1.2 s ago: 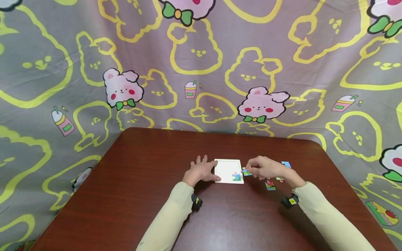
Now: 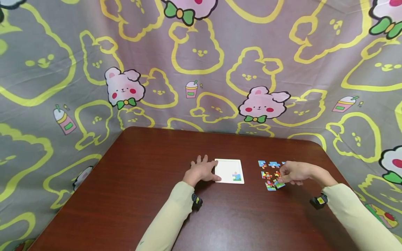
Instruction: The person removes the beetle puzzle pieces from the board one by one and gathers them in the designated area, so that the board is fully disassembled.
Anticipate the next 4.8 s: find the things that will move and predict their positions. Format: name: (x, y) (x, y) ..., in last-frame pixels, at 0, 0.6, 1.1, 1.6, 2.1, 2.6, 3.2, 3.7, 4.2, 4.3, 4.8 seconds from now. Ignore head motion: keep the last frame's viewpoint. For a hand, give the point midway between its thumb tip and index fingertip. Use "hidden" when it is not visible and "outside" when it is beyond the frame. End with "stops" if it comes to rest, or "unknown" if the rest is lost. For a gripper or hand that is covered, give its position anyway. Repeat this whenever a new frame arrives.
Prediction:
blue, green and pink corner puzzle piece: (237, 177) (237, 177) (237, 177) (237, 177) (237, 177) (237, 177) (237, 177) (237, 175) (244, 174) (247, 173) hidden
right hand: (284, 183) (290, 188) (286, 186) (269, 178) (255, 176) (244, 175) (240, 178) (240, 175) (247, 173) (250, 172) unknown

